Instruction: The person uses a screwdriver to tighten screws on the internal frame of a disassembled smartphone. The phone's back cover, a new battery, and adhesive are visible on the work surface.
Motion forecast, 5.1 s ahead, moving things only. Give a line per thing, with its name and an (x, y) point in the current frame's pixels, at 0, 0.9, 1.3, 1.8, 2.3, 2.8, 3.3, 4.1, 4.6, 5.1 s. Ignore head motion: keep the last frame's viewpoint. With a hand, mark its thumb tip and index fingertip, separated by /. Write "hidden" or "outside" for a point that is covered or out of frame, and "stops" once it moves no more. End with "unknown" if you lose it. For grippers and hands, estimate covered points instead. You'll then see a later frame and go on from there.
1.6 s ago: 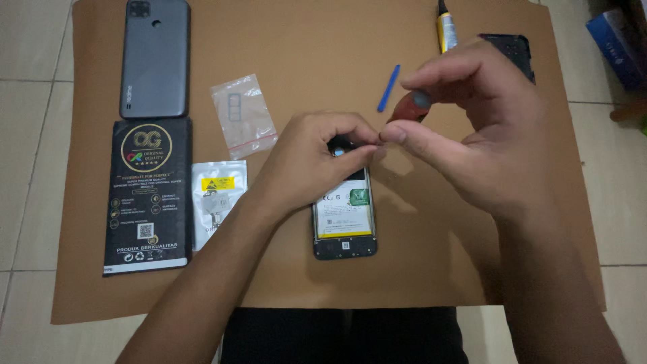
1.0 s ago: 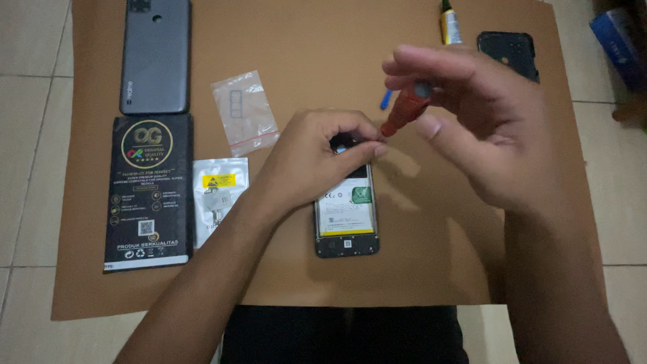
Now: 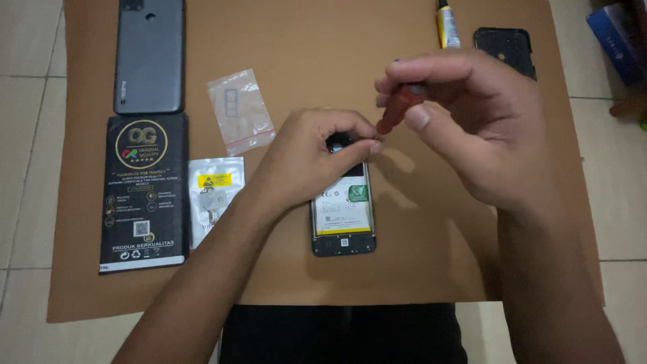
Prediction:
red-handled screwdriver: (396, 108) (397, 107) (398, 108) (398, 108) (394, 109) (402, 109) (401, 110) (400, 112) (476, 118) (483, 141)
left hand: (377, 147)/(376, 140) (378, 147)/(379, 139) (378, 148)/(379, 141) (378, 152)/(376, 147) (378, 150)/(372, 145) (375, 150)/(370, 142) (377, 150)/(371, 143) (378, 150)/(375, 144) (355, 141)/(366, 115) (354, 143)/(361, 108)
right hand: (413, 117)/(406, 79) (405, 124)/(400, 70) (412, 132)/(414, 61) (411, 125)/(401, 74) (407, 126)/(398, 82) (403, 127)/(394, 84) (405, 125)/(396, 85) (395, 133)/(384, 80) (510, 94)/(528, 77) (520, 125)/(525, 123)

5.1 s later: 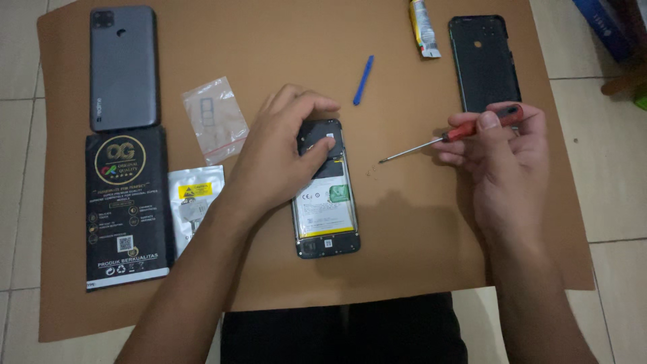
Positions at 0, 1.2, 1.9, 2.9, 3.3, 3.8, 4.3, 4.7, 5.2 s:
red-handled screwdriver: (457, 132) (424, 113) (382, 112) (380, 113) (385, 115) (387, 121) (382, 129) (378, 89) (336, 86)
left hand: (329, 143)/(332, 109) (308, 155)/(314, 143) (298, 164)/(296, 155) (292, 172)/(290, 159) (285, 168)/(288, 151) (287, 166)/(287, 156) (291, 164)/(289, 155) (271, 165)/(265, 141) (285, 181)/(284, 141)
right hand: (490, 114)/(496, 112) (461, 90)/(449, 96) (412, 89)/(403, 94) (413, 87)/(407, 89) (421, 91)/(412, 91) (425, 100)/(429, 90) (407, 114)/(433, 91) (405, 66)/(427, 46) (350, 67)/(376, 49)

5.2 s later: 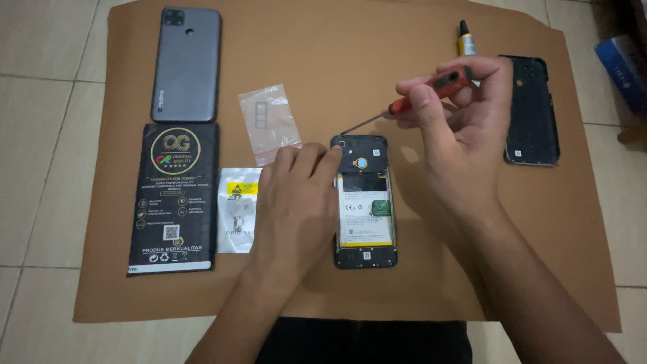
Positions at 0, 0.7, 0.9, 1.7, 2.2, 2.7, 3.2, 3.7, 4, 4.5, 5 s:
red-handled screwdriver: (401, 105) (391, 106) (388, 106) (363, 87) (366, 76) (365, 80) (368, 78) (353, 76) (351, 80) (354, 81) (357, 90)
left hand: (332, 188)/(338, 150) (330, 185)/(337, 148) (330, 185)/(337, 148) (352, 119)/(346, 109) (351, 121)/(354, 110) (349, 122)/(343, 121) (354, 125)/(346, 115) (351, 119)/(344, 119) stops
right hand: (419, 89)/(446, 76) (407, 93)/(432, 76) (400, 93)/(428, 73) (334, 101)/(359, 76) (353, 94)/(342, 56) (358, 103)/(347, 68) (358, 91)/(358, 69) (351, 101)/(347, 70) (355, 107)/(345, 72) (353, 111)/(344, 74) (348, 119)/(343, 83)

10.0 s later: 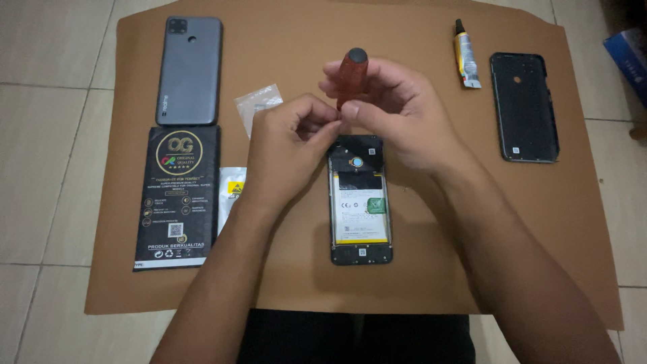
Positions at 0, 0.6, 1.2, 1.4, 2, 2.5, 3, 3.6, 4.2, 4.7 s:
right hand: (351, 113)/(342, 75) (349, 106)/(338, 69) (344, 111)/(345, 79) (342, 117)/(349, 84) (342, 117)/(348, 82) (342, 115)/(349, 86) (344, 115)/(347, 83) (337, 115)/(348, 84) (336, 121)/(344, 92) (337, 121)/(344, 87)

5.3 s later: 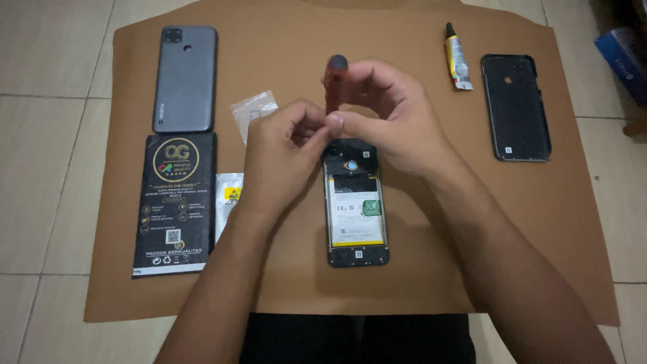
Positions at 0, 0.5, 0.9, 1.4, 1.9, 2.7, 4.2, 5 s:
red-handled screwdriver: (335, 89) (337, 88) (365, 72) (498, 149) (492, 181) (485, 177) (418, 178) (416, 180)
left hand: (337, 123)/(328, 127) (334, 123)/(330, 127) (338, 122)/(336, 111) (347, 131)/(346, 123) (374, 213)/(379, 191) (326, 198)/(335, 176) (328, 192)/(332, 185) (320, 190)/(327, 188)
right hand: (335, 121)/(335, 82) (336, 121)/(334, 86) (349, 102)/(361, 75) (504, 141)/(520, 134) (488, 177)/(505, 168) (496, 173)/(508, 163) (430, 176)/(438, 161) (424, 178)/(442, 162)

